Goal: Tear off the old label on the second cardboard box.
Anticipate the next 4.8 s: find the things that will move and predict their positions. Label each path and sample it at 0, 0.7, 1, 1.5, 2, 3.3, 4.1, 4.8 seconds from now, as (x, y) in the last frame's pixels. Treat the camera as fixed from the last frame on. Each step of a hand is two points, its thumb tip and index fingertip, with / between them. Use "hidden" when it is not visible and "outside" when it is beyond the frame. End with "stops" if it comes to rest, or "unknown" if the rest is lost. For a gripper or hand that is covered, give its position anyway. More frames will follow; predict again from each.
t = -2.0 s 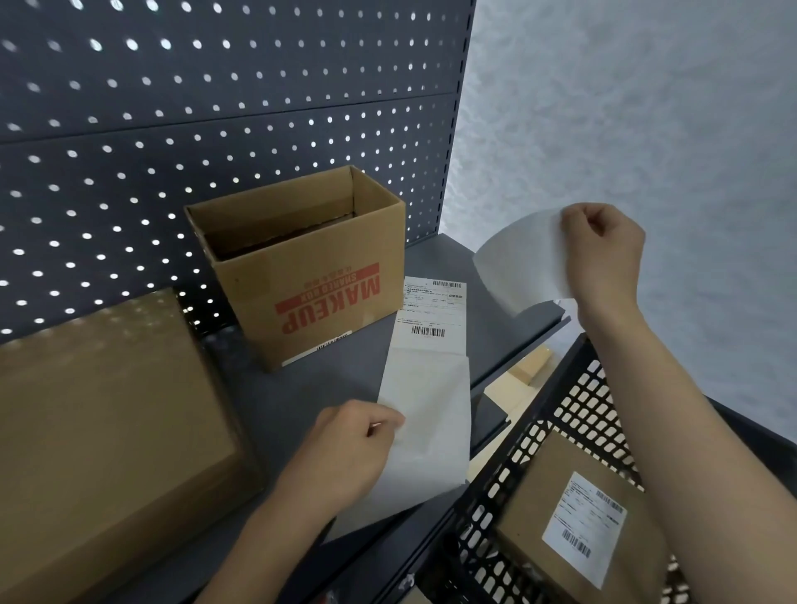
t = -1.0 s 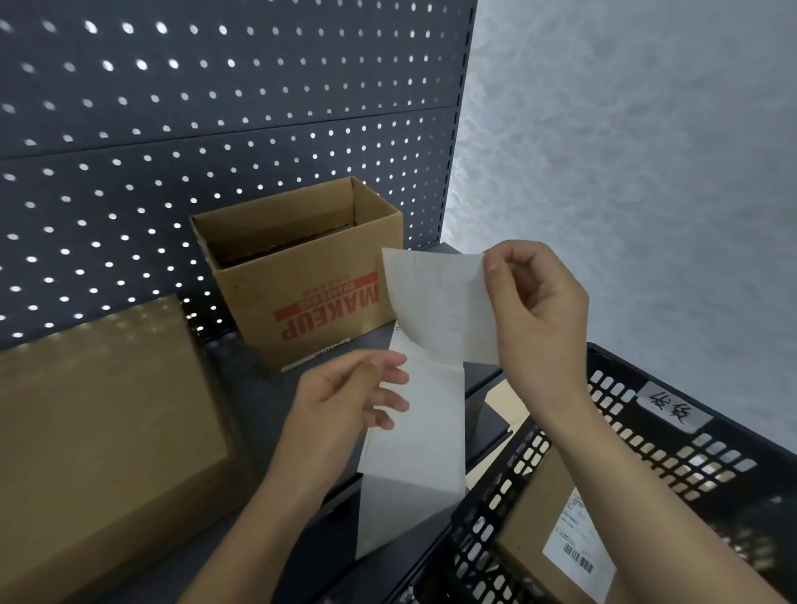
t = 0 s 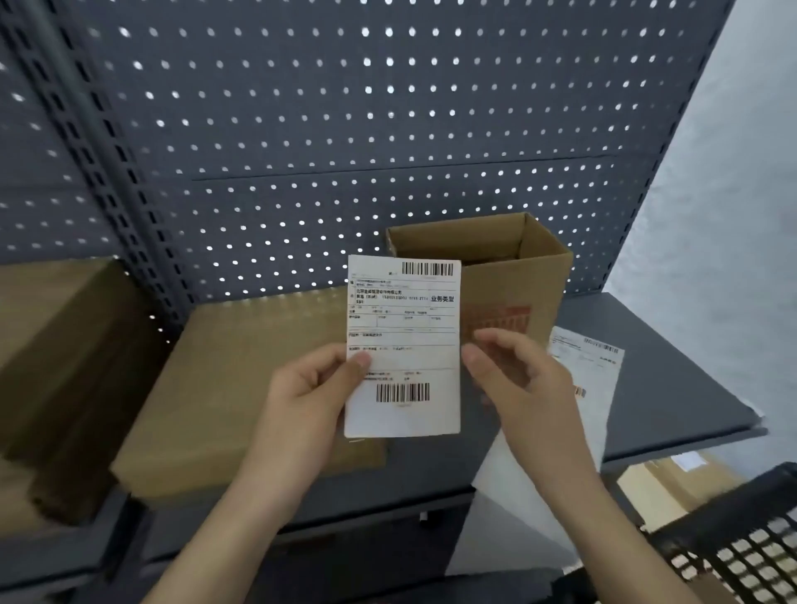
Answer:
new white shipping label: (403, 346) (225, 335) (239, 336) (235, 341) (243, 344) (247, 359) (276, 363) (260, 359)
left hand: (362, 356)/(390, 360) (201, 376)/(217, 352) (219, 378)/(229, 338) (220, 383)/(208, 302) (227, 391)/(208, 302) (235, 376)/(206, 313) (255, 323)/(226, 292) (219, 315)/(216, 286)
right hand: (464, 349)/(466, 337) (275, 337)/(272, 332) (273, 364)/(282, 341) (266, 383)/(280, 343) (276, 388)/(286, 346) (282, 375)/(306, 299) (287, 314)/(308, 289) (296, 311)/(298, 293)

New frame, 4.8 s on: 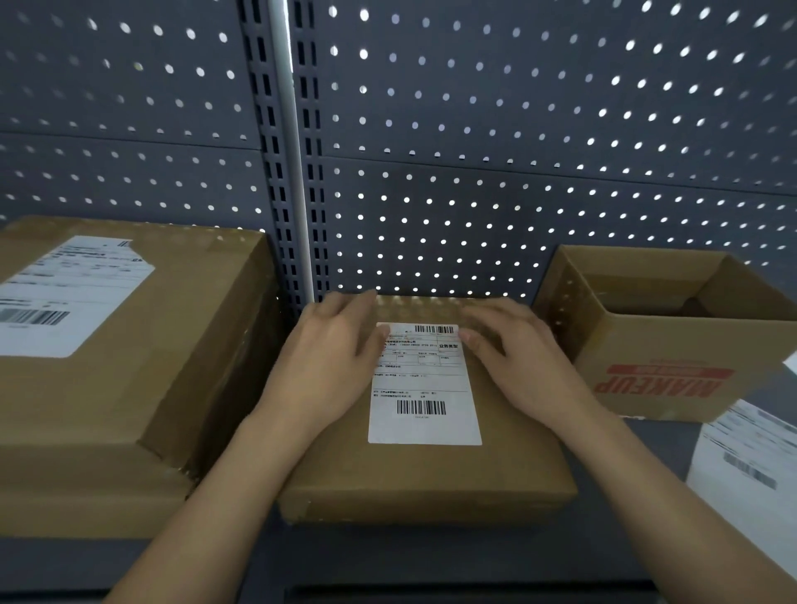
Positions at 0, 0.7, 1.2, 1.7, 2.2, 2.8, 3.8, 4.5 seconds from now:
new white shipping label: (423, 381) (420, 383) (418, 386) (420, 383) (423, 384) (423, 383) (468, 455) outside
plain flat cardboard box: (423, 405) (423, 405) (423, 405) (423, 405) (423, 405) (423, 406) (456, 467) outside
left hand: (387, 324)/(378, 285) (405, 368)/(401, 324) (407, 355)/(403, 312) (403, 359)/(386, 307) (404, 360)/(393, 307) (352, 377)/(321, 311) (353, 451)/(345, 394) outside
right hand: (462, 331)/(457, 306) (433, 370)/(429, 328) (425, 361)/(414, 323) (434, 355)/(435, 310) (443, 354)/(437, 312) (493, 383)/(512, 315) (577, 499)/(591, 439) outside

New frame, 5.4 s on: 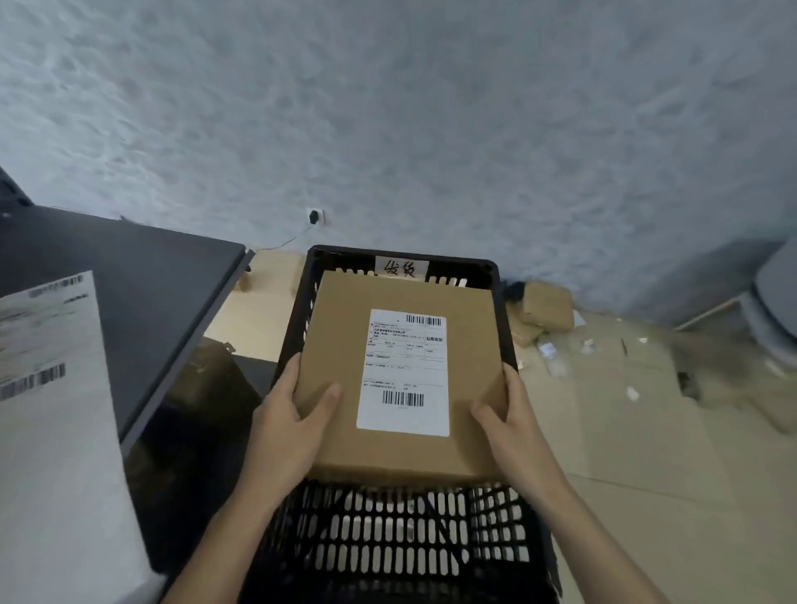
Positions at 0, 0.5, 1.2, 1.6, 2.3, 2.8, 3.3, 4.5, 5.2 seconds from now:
new white shipping label: (405, 372) (397, 387) (397, 401) (396, 403) (398, 422) (398, 422) hidden hidden hidden
plain flat cardboard box: (402, 377) (397, 392) (397, 402) (396, 403) (385, 441) (385, 441) hidden hidden hidden
left hand: (335, 383)/(314, 346) (346, 398)/(322, 370) (347, 413)/(323, 387) (349, 415)/(318, 387) (312, 398)/(306, 366) unknown
right hand: (475, 397)/(495, 354) (451, 407)/(475, 375) (448, 423)/(461, 392) (444, 423)/(463, 390) (416, 365)/(414, 309) outside unknown

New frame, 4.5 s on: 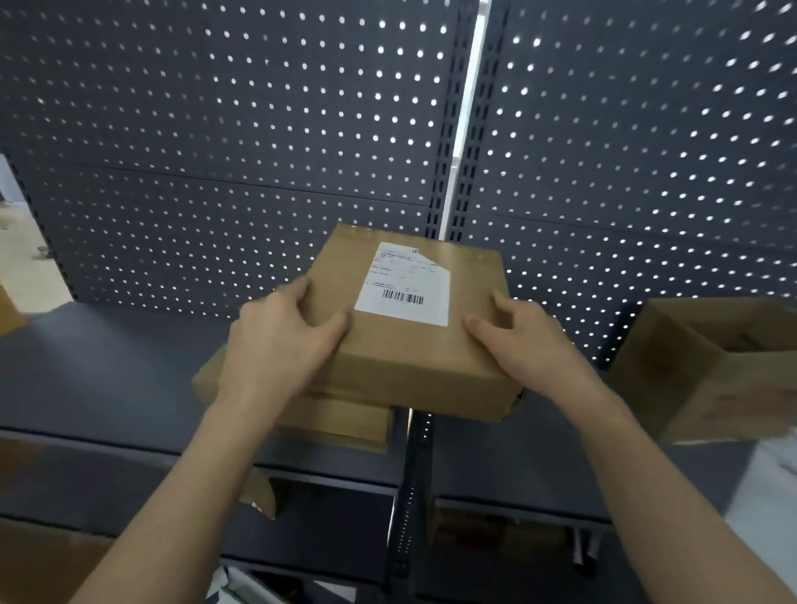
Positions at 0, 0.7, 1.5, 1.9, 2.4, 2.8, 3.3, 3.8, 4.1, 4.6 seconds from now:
cardboard box with torn old label: (401, 318) (554, 406) stops
left hand: (345, 300)/(313, 287) (536, 398)/(492, 373) (517, 354)/(496, 342) (521, 356)/(508, 343) stops
right hand: (470, 310)/(493, 283) (627, 400)/(638, 367) (592, 357)/(583, 364) (582, 360)/(574, 361) (589, 365)/(579, 370) (584, 363)/(574, 366) (589, 361)/(578, 363) (593, 361)/(569, 344) (595, 371)/(581, 365) (591, 358)/(566, 341)

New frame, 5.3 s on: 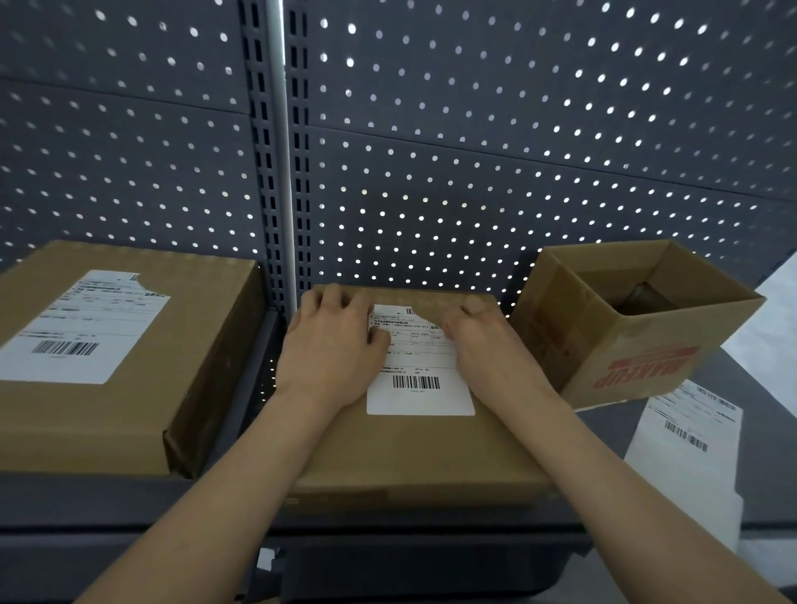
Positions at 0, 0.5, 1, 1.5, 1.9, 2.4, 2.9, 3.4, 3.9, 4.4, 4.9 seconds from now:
left hand: (376, 324)/(367, 307) (374, 324)/(367, 306) (375, 322)/(368, 304) (373, 321)/(366, 303) (372, 322)/(365, 304) (373, 322)/(364, 307) (372, 322)/(366, 306) (373, 321)/(366, 303) (374, 323)/(375, 291) (383, 322)/(393, 305) (383, 321)/(392, 302)
right hand: (476, 333)/(449, 317) (482, 340)/(457, 328) (479, 346)/(459, 339) (467, 327)/(458, 336) (458, 323)/(452, 331) (468, 314)/(458, 326) (473, 325)/(447, 312) (458, 330)/(450, 344) (450, 321)/(445, 331) (453, 322)/(448, 335) (459, 316)/(453, 327)

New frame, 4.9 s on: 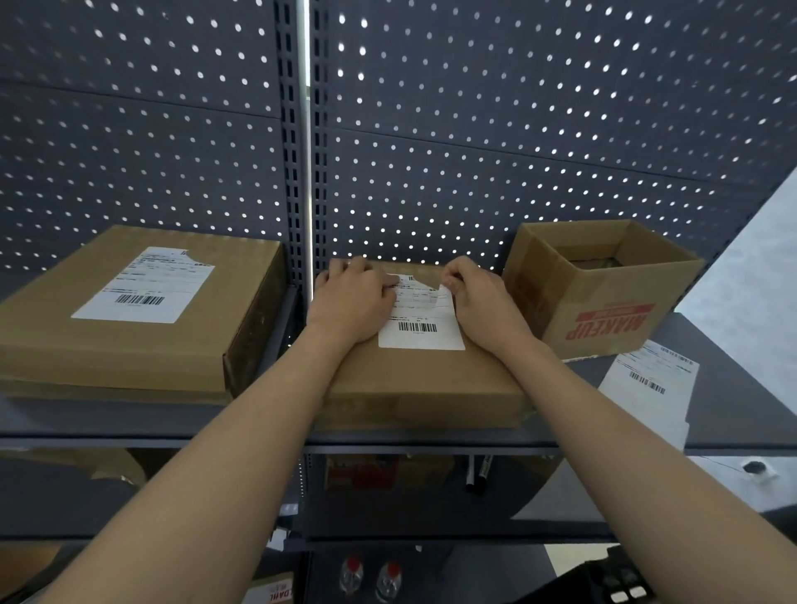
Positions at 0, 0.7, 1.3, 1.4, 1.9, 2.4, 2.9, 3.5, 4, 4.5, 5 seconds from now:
torn scrap of old label: hidden (446, 293) (433, 338) (436, 334) (449, 293) (475, 270) (449, 283) stops
right hand: (451, 277)/(446, 285) (452, 260)/(443, 253) (421, 315)/(430, 326) (422, 312)/(433, 327) (444, 265)/(448, 284) (477, 264)/(459, 253) (435, 285)/(451, 299) (436, 278)/(444, 294) (436, 286)/(446, 297) (432, 278)/(430, 287) (434, 283)/(428, 289)

